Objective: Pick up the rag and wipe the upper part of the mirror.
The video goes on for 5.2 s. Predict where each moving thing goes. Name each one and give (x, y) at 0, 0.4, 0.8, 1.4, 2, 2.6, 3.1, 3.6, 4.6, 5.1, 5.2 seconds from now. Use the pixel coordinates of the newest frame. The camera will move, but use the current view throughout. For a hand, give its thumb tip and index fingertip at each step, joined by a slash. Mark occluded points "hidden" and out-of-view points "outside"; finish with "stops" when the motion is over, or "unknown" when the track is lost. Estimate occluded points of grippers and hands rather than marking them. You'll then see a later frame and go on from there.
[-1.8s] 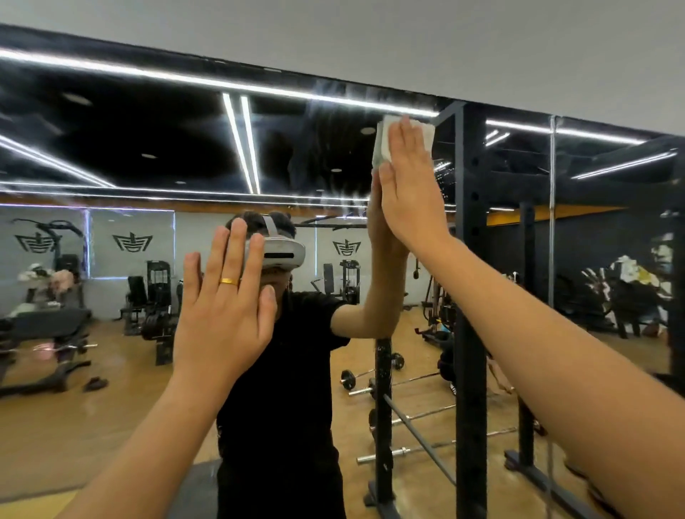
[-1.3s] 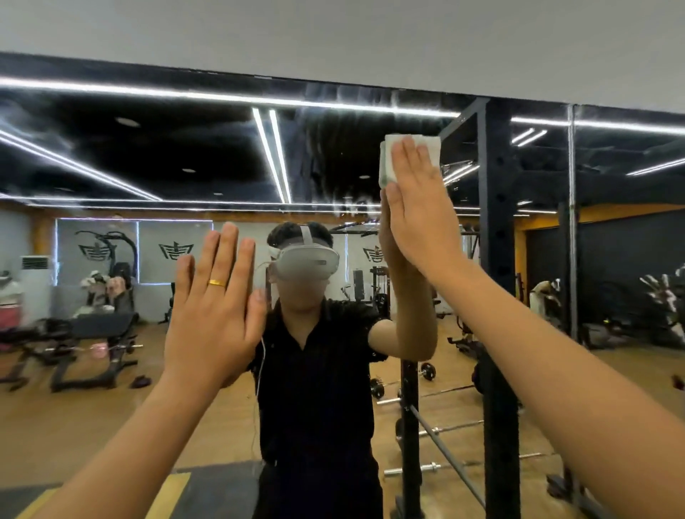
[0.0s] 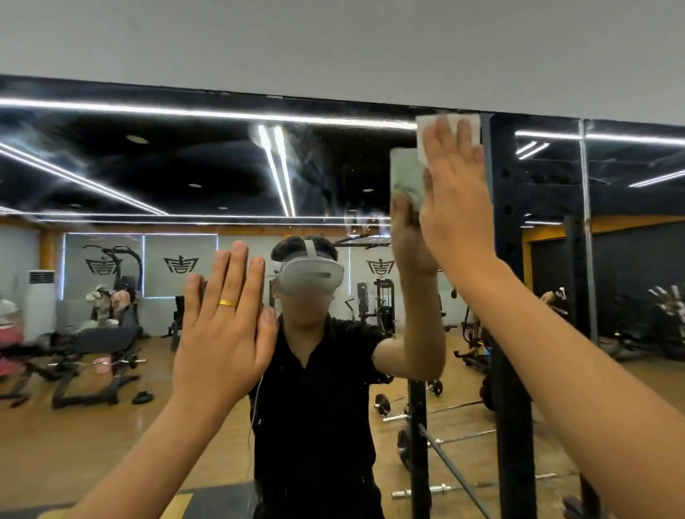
white folded rag: (448, 139) (368, 160) (245, 134) (230, 138) (283, 163) (439, 190) (385, 172) (205, 217) (440, 164) (449, 181) (450, 186)
left hand: (263, 309)/(250, 256) (262, 309)/(247, 256) (261, 306)/(247, 254) (252, 298)/(178, 261) (250, 302)/(180, 264) (251, 302)/(182, 264) (253, 302)/(181, 263) (252, 302)/(182, 262) (362, 289)/(342, 238) stops
right hand: (434, 171)/(440, 123) (344, 167)/(356, 125) (221, 158)/(215, 109) (208, 165)/(192, 118) (341, 153)/(336, 130) (408, 201)/(435, 165) (367, 185)/(373, 152) (206, 244)/(169, 208) (422, 180)/(437, 141) (428, 200)/(445, 162) (435, 205)/(447, 165)

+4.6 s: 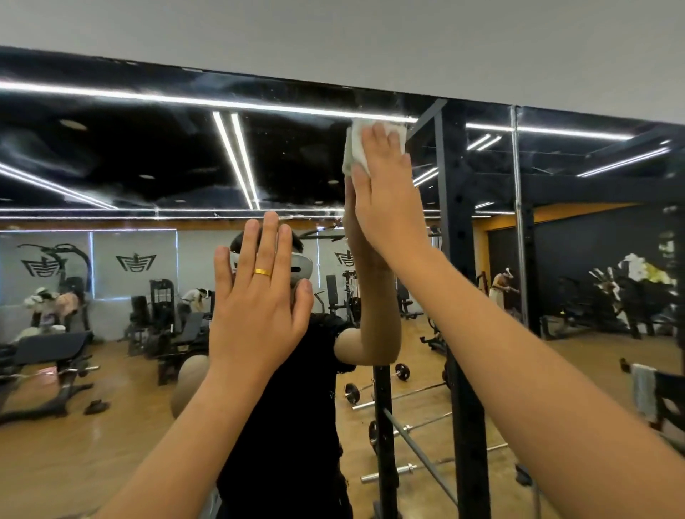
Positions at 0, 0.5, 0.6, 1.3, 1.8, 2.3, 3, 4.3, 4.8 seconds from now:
white folded rag: (378, 147) (387, 164) (388, 170) (407, 115) (409, 129) (418, 133) (425, 103) (292, 117) (326, 187)
right hand: (360, 163)/(374, 123) (366, 184)/(383, 145) (373, 189)/(384, 148) (390, 130)/(404, 90) (393, 150)/(406, 109) (402, 153)/(416, 108) (404, 115)/(423, 80) (293, 154)/(278, 109) (335, 223)/(318, 177)

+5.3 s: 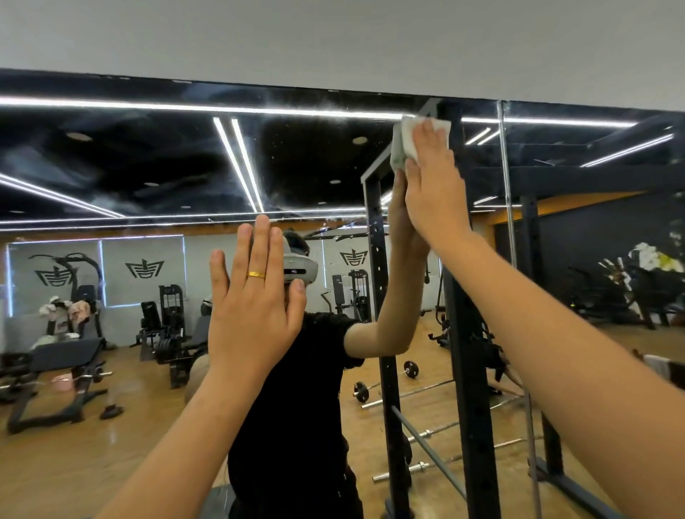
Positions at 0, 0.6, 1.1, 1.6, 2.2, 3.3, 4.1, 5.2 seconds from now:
white folded rag: (425, 141) (388, 108) (288, 168) (414, 104) (452, 121) (478, 125) (485, 172) (462, 181)
right hand: (408, 161)/(423, 119) (374, 123)/(383, 78) (304, 203)/(278, 168) (408, 125)/(417, 82) (437, 140)/(456, 97) (467, 147)/(479, 106) (474, 191)/(490, 152) (446, 193)/(462, 153)

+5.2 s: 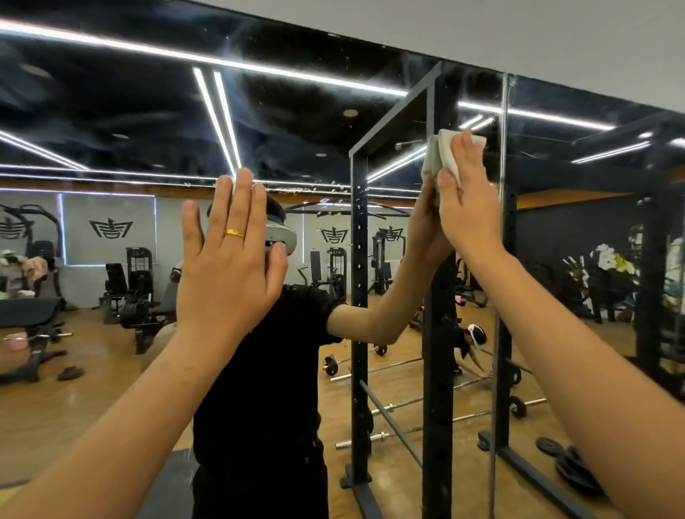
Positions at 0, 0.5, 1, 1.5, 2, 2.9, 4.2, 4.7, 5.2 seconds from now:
white folded rag: (461, 156) (438, 160) (426, 169) (417, 158) (388, 163) (327, 270) (323, 269) (331, 203) (325, 206)
left hand: (275, 242)/(250, 181) (274, 241)/(249, 181) (274, 242)/(250, 183) (276, 241)/(252, 182) (220, 288)/(192, 229) (219, 288)/(191, 232) (331, 302)/(317, 261) (346, 230)/(340, 180) (323, 235)/(333, 185)
right hand: (443, 167)/(464, 125) (424, 173)/(439, 134) (413, 186)/(426, 146) (399, 176)/(416, 134) (379, 183)/(384, 142) (318, 299)/(317, 253) (392, 284)/(389, 239) (386, 309)/(397, 262) (385, 307)/(398, 261)

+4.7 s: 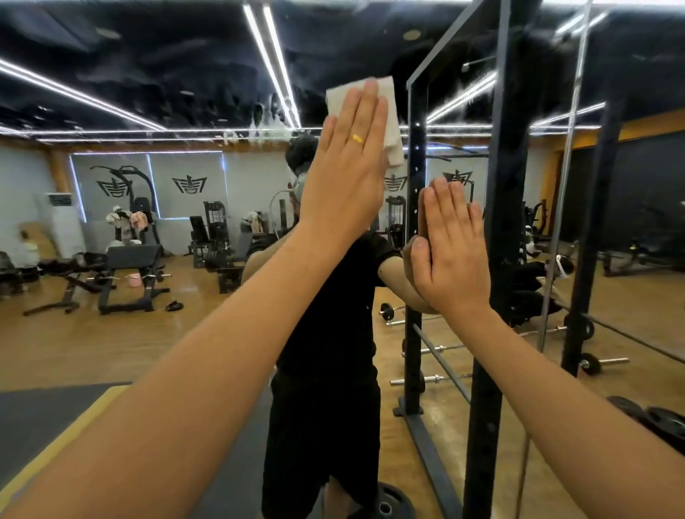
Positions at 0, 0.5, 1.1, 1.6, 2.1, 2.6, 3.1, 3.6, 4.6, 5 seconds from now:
white folded rag: (365, 121) (359, 125) (328, 111) (310, 124) (276, 138) (268, 168) (243, 169) (218, 168) (380, 96) (257, 113)
left hand: (380, 150)/(374, 94) (358, 158)/(367, 101) (344, 135)/(337, 83) (316, 158)/(320, 100) (286, 168)/(281, 114) (272, 199)/(274, 143) (249, 198)/(246, 143) (233, 196)/(226, 141) (380, 131)/(400, 68) (259, 151)/(259, 87)
right hand: (424, 235)/(437, 185) (423, 233)/(438, 184) (390, 217)/(414, 163) (382, 207)/(407, 157) stops

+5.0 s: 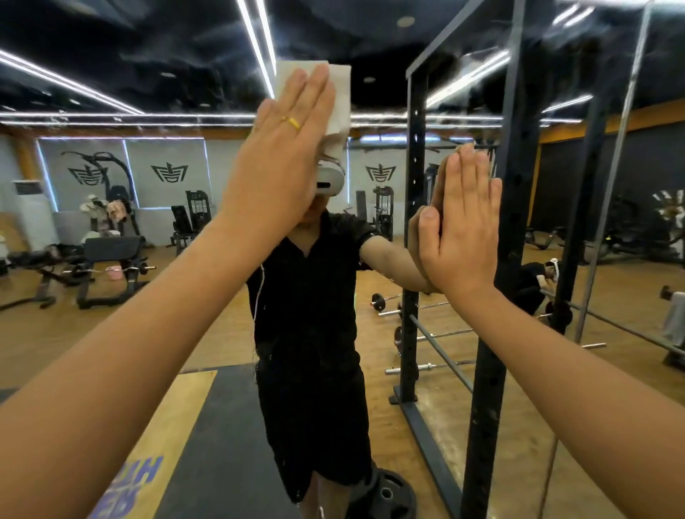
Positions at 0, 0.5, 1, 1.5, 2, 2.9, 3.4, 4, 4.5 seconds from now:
white folded rag: (314, 103) (229, 125) (230, 120) (305, 111) (473, 76) (237, 149) (250, 86) (212, 84) (172, 105)
left hand: (312, 144)/(318, 75) (246, 155)/(230, 97) (261, 147)/(236, 87) (318, 147)/(319, 89) (436, 117)/(499, 52) (241, 182)/(243, 117) (264, 126)/(264, 55) (236, 119)/(228, 55) (199, 132)/(180, 70)
right hand: (435, 204)/(463, 154) (377, 208)/(398, 144) (314, 223)/(321, 162) (419, 228)/(443, 175) (420, 231)/(442, 180) (341, 224)/(349, 161) (272, 219)/(277, 163) stops

